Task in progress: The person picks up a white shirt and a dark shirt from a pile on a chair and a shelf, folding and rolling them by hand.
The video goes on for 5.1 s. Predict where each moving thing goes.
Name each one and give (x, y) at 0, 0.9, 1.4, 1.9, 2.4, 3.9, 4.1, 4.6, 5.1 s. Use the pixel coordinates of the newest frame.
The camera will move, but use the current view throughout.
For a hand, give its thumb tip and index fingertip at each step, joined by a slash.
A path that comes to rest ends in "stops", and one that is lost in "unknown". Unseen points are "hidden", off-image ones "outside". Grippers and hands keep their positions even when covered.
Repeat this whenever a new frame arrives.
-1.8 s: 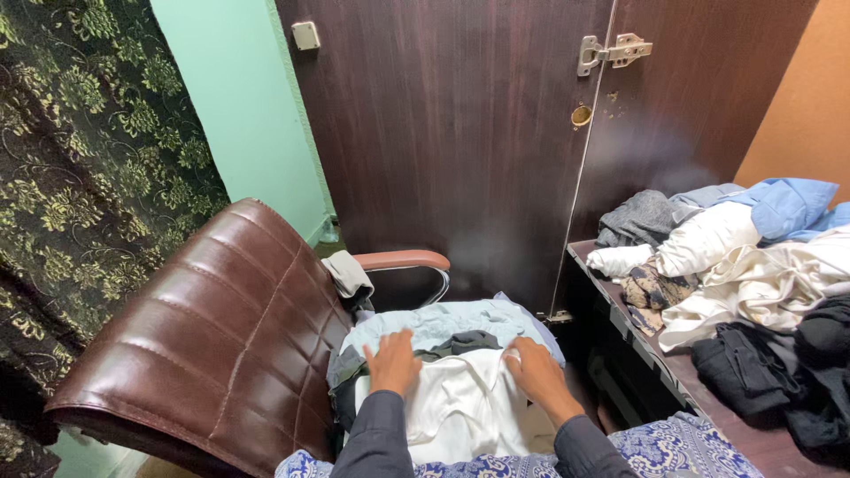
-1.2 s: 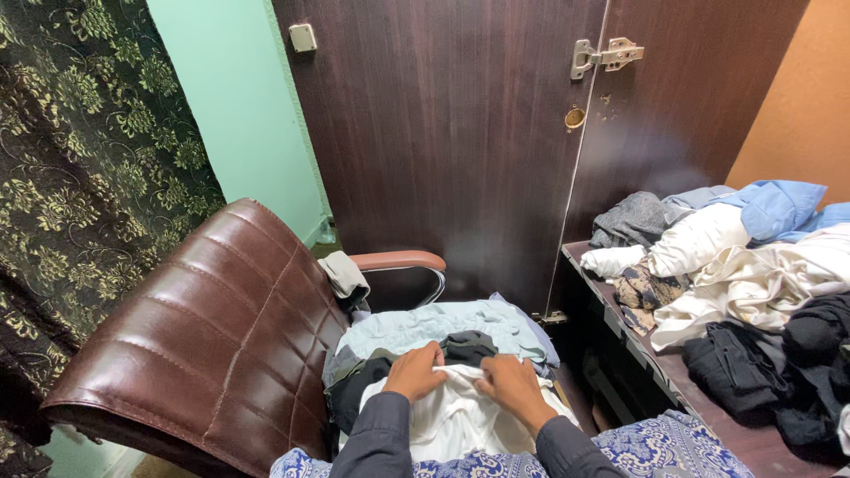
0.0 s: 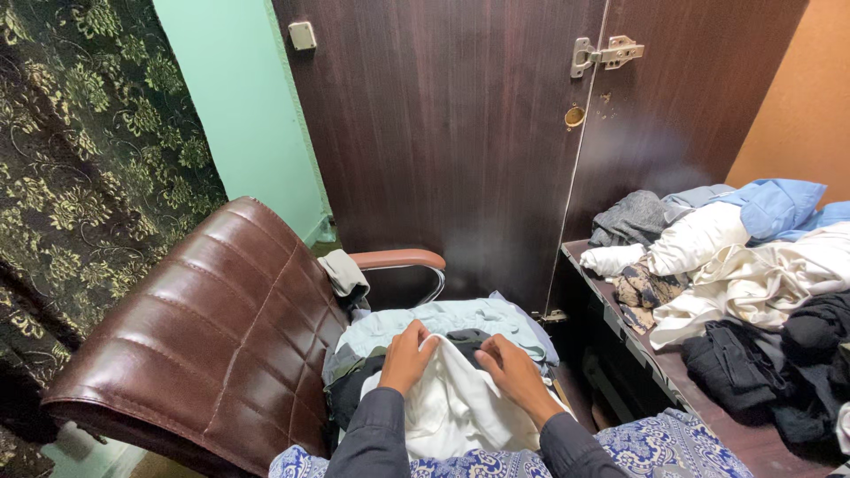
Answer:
white undershirt: (452, 405) (462, 380) (465, 331) (467, 300) (457, 282) (492, 335) (490, 334) (484, 354) (475, 378)
left hand: (436, 338)/(425, 338) (395, 329)/(388, 319) (390, 253)/(381, 259) (378, 213)/(388, 214) (394, 221)/(395, 216) (470, 245)/(485, 251) (469, 251)/(476, 242) (463, 283)/(475, 282) (458, 318)/(454, 308)
right hand: (480, 356)/(487, 352) (521, 300)/(527, 294) (557, 229)/(549, 226) (539, 198)/(525, 189) (521, 206)/(526, 197) (483, 244)/(490, 257) (490, 253)/(493, 251) (475, 297)/(487, 286) (471, 336)/(470, 351)

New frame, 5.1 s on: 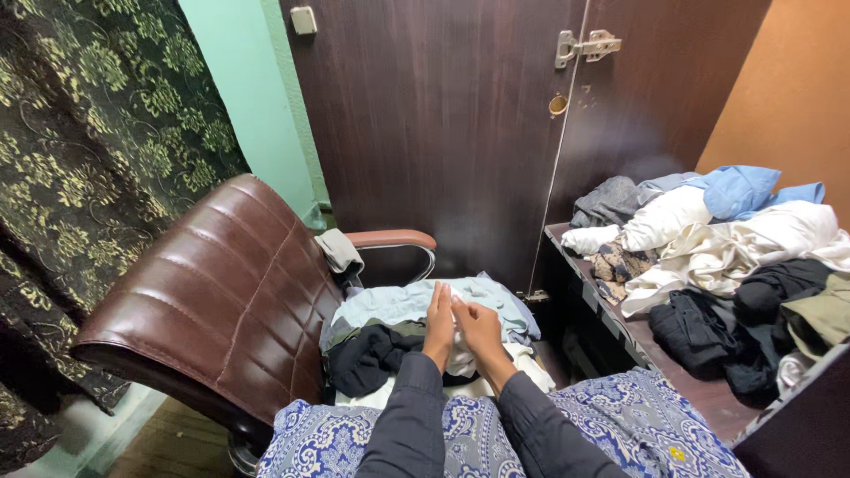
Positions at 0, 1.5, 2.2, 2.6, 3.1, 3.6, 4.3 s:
white undershirt: (460, 345) (455, 330) (445, 328) (444, 323) (445, 323) (455, 324) (457, 321)
left hand: (444, 291)/(441, 284) (437, 289)/(459, 296) (424, 292)/(434, 307) (421, 288)/(433, 299) (426, 288)/(430, 318) (450, 294)/(456, 309) (442, 294)/(462, 295)
right hand: (456, 305)/(455, 320) (463, 309)/(466, 302) (441, 323)/(452, 325) (447, 314)/(456, 307) (453, 315)/(454, 318) (466, 309)/(473, 308) (479, 300)/(468, 301)

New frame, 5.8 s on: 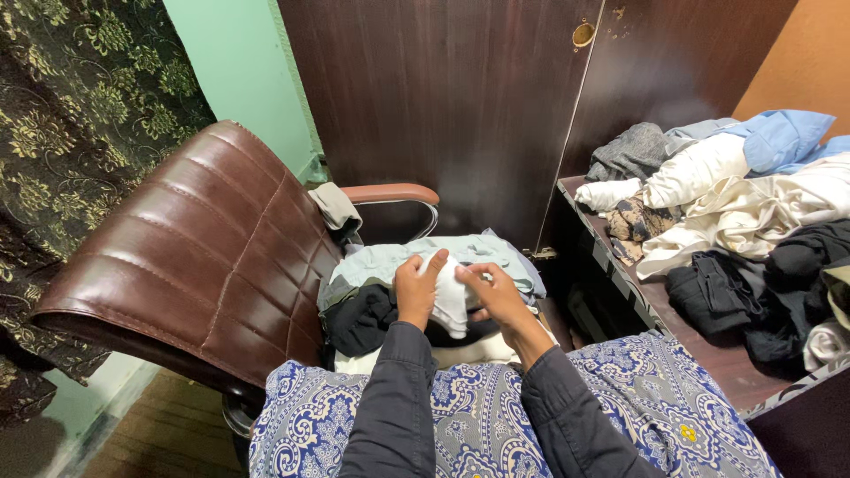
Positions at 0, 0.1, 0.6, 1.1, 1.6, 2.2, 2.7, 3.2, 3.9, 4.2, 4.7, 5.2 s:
white undershirt: (449, 292) (448, 295) (452, 279) (450, 283) (456, 280) (447, 277) (448, 278) (462, 266) (644, 209) (790, 181) outside outside
left hand: (445, 252)/(425, 282) (448, 255)/(426, 285) (432, 248)/(433, 249) (441, 253)/(440, 254) (439, 255)/(446, 255) (457, 259)/(442, 253) (453, 262)/(445, 254) (459, 248)/(470, 255) (631, 239)/(624, 207) (763, 216)/(767, 183) (846, 231)/outside (713, 210)/(735, 181)
right hand: (461, 272)/(465, 274) (454, 279)/(461, 276) (474, 268)/(457, 269) (466, 278)/(458, 289) (468, 278)/(460, 287) (458, 284)/(460, 274) (466, 285)/(463, 288) (476, 260)/(473, 262) (641, 248)/(654, 237) (767, 225)/(812, 212) (807, 225)/outside (683, 198)/(718, 198)

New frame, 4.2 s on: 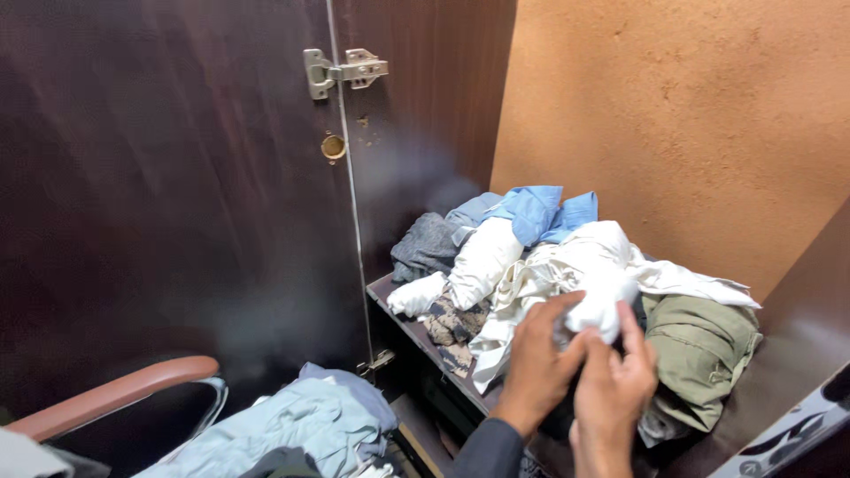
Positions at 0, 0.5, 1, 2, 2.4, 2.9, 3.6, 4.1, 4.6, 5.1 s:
white undershirt: (602, 303) (658, 284) (656, 302) stops
left hand: (589, 333)/(578, 294) (649, 315)/(640, 285) (543, 329)/(549, 290) outside outside outside outside outside outside outside
right hand: (592, 330)/(618, 304) (619, 315)/(648, 307) (512, 322)/(540, 304) outside (331, 443)/(325, 453) outside/(316, 461) (366, 413)/(383, 399) outside outside outside

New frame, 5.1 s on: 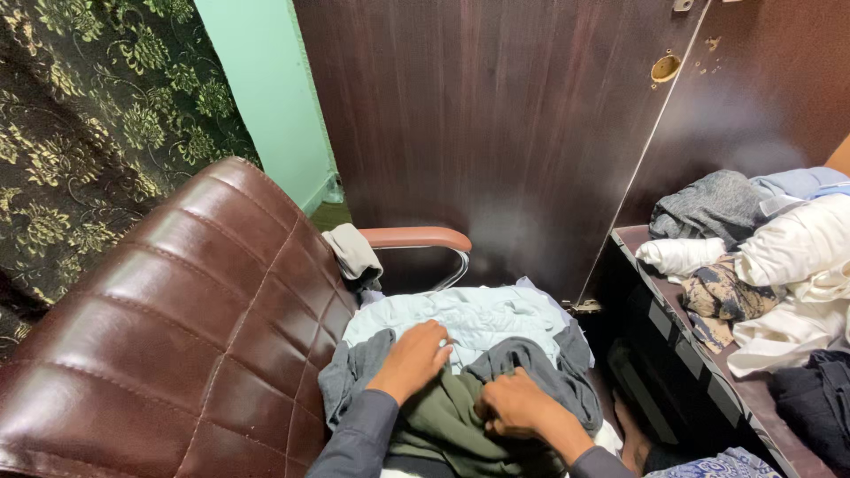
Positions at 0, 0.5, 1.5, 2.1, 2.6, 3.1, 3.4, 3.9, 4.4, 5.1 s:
dark green and black long-sleeved shirt: (449, 414) (459, 419) (470, 419) (452, 425) (479, 414) (480, 363) (484, 358) (504, 335) (493, 384) (500, 341)
left hand: (448, 350)/(446, 340) (433, 395)/(409, 365) (391, 395)/(372, 395) (384, 420)/(383, 384) (393, 387)/(394, 364) (337, 232)/(329, 230) (361, 218)/(339, 197) (322, 62)/(336, 57) (371, 163)/(386, 117) (375, 153)/(349, 138)
right hand: (490, 427)/(487, 417) (492, 394)/(500, 363) (555, 412)/(570, 392) (508, 409)/(506, 392) (569, 354)/(567, 342) (638, 252)/(644, 227) (740, 171)/(705, 124) (811, 23)/(751, 52) (709, 143)/(683, 108) (690, 149)/(713, 133)

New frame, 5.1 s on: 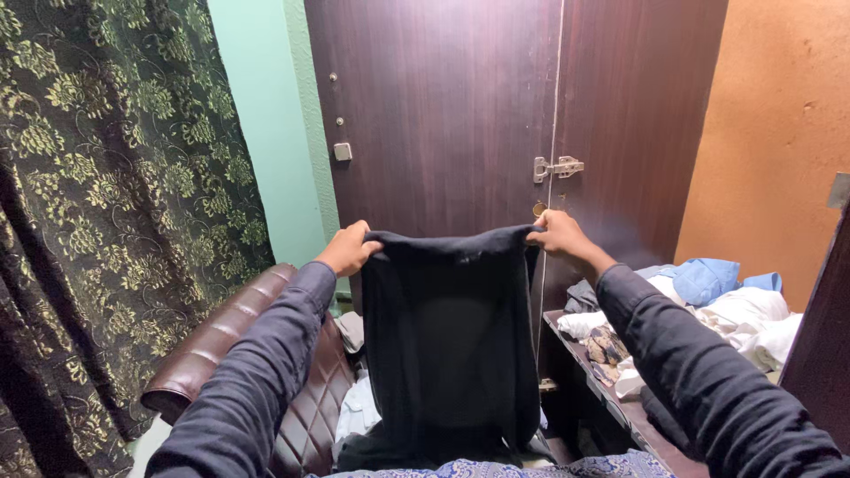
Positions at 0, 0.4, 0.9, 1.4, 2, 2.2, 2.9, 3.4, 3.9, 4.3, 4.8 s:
dark green and black long-sleeved shirt: (449, 345) (447, 351) (447, 339) (462, 305) (471, 337) (468, 355) (463, 391) (470, 388) (466, 378) (463, 385) (474, 395)
left hand: (379, 244)/(367, 239) (369, 263)/(366, 245) (378, 229)/(374, 213) (396, 146)/(392, 137) (412, 231)/(408, 226) (416, 264)/(400, 256) (458, 352)/(444, 348) (487, 392)/(452, 344) (449, 357)/(446, 337) (437, 364)/(440, 343) (467, 370)/(466, 343)
right hand: (527, 238)/(538, 231) (516, 249)/(507, 251) (518, 246)/(514, 241) (533, 162)/(534, 167) (512, 242)/(517, 238) (512, 272)/(520, 271) (455, 327)/(455, 344) (478, 359)/(478, 368) (475, 348)/(484, 345) (468, 352)/(467, 349) (478, 367)/(487, 360)

